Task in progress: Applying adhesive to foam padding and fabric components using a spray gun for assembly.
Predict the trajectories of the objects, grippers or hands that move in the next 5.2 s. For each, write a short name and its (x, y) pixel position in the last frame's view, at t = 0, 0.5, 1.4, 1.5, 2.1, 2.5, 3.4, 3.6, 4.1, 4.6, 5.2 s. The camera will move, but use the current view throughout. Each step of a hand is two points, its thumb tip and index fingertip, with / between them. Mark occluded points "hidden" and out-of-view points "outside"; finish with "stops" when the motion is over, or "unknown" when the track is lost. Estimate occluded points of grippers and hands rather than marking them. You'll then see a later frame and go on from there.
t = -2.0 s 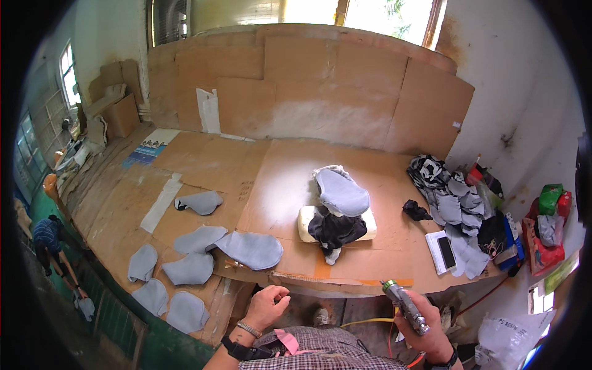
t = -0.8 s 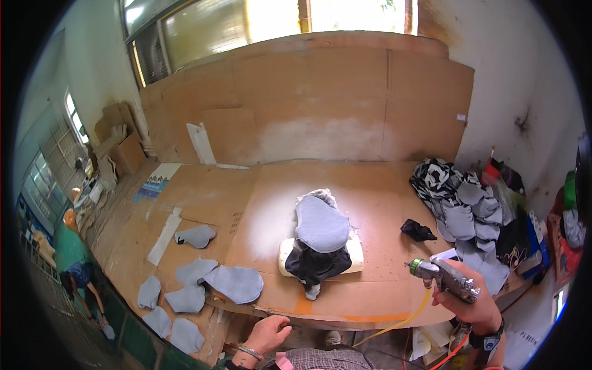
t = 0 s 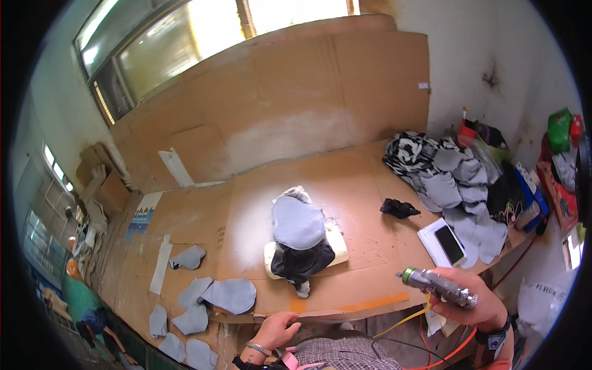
metal spray gun: (441, 287) (422, 238) (418, 208) (432, 197) (433, 205) (393, 228) (288, 306) (304, 314) (316, 327) (310, 332) (373, 336)
gray fabric piece: (298, 223) (298, 223) (298, 223) (298, 223) (298, 223) (281, 229) (164, 324) (152, 289) (170, 288) (173, 295) (173, 295)
left hand: (299, 325)/(296, 318) (294, 330)/(291, 322) (304, 314)/(300, 307) (305, 310)/(301, 304) (307, 253)/(307, 253) (272, 239)/(276, 239) (150, 329)/(153, 328) (137, 296)/(141, 295) (183, 293)/(183, 290) (166, 302)/(173, 303) (214, 318)/(216, 318)
right hand: (436, 310)/(429, 276) (417, 265)/(400, 232) (419, 235)/(402, 212) (428, 224)/(415, 198) (430, 231)/(417, 199) (390, 244)/(385, 238) (289, 315)/(285, 308) (304, 330)/(294, 311) (319, 346)/(313, 323) (305, 348)/(305, 322) (365, 351)/(367, 324)

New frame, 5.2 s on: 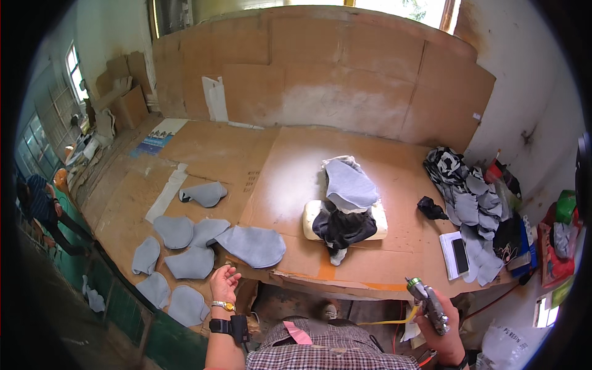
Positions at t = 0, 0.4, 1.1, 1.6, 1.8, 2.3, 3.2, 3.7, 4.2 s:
metal spray gun: (429, 304) (467, 290) (491, 251) (459, 226) (462, 220) (480, 211) (487, 217) (491, 204) (487, 183)
left hand: (226, 267)/(228, 267) (239, 261)/(240, 262) (307, 242)/(305, 240) (491, 253)/(503, 235) (496, 252)/(505, 229) (345, 268)/(343, 255) (323, 271)/(318, 262) (325, 258)/(320, 254) (347, 209)/(346, 214)
right hand: (417, 319)/(426, 292) (456, 305)/(465, 278) (485, 266)/(485, 241) (469, 268)/(470, 247) (470, 260)/(472, 239) (475, 227)/(471, 202) (484, 241)/(479, 211) (491, 229)/(480, 198) (491, 203)/(477, 181)

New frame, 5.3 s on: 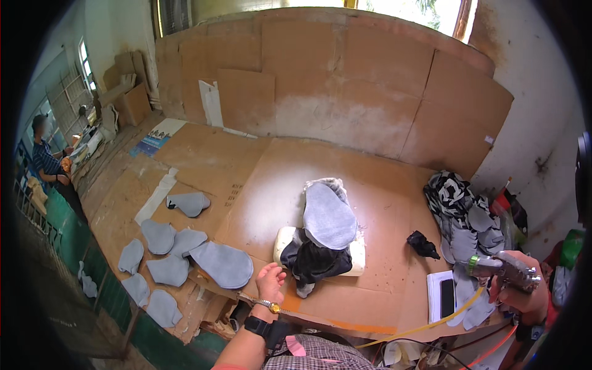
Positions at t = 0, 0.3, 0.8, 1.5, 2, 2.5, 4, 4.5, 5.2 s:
metal spray gun: (505, 269) (499, 280) (507, 277) (441, 301) (419, 297) (400, 301) (376, 281) stops
gray fabric piece: (329, 217) (329, 217) (329, 217) (319, 188) (223, 210) (220, 219) stops
stack of gray fabric pieces: (462, 245) (462, 245) (462, 245) (462, 245) (462, 245) (462, 245) (462, 245) (460, 243) (471, 230)
left hand: (278, 267)/(274, 264) (306, 265)/(301, 259) (323, 244)/(322, 246) (302, 182)/(303, 184) (226, 219)/(228, 218) (225, 237)/(227, 236) (271, 235)/(265, 228) (273, 243)/(267, 236) (281, 240)/(275, 232)
right hand: (496, 305)/(493, 270) (495, 310)/(490, 275) (499, 298)/(495, 272) (434, 320)/(433, 292) (410, 314)/(411, 291) (391, 313)/(394, 294) (457, 244)/(459, 247) (454, 245)/(459, 248) (466, 236)/(467, 242)

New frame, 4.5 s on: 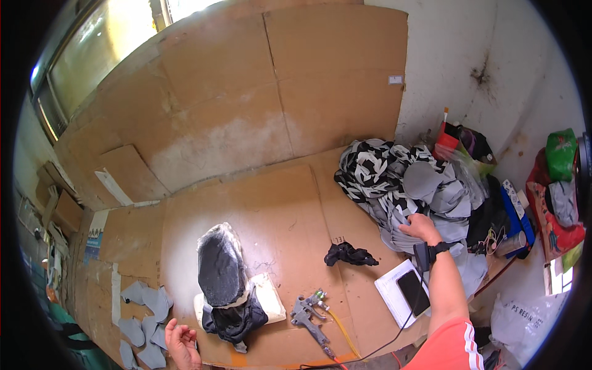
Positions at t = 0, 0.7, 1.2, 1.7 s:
stack of gray fabric pieces: (403, 228) (410, 210) (394, 228) outside
left hand: (178, 326)/(174, 320) (182, 322)/(176, 315) (223, 324)/(222, 317) (201, 348)/(219, 341)
right hand: (401, 227)/(409, 225) (411, 212)/(417, 217) (421, 199)/(414, 195) (236, 353)/(230, 331)

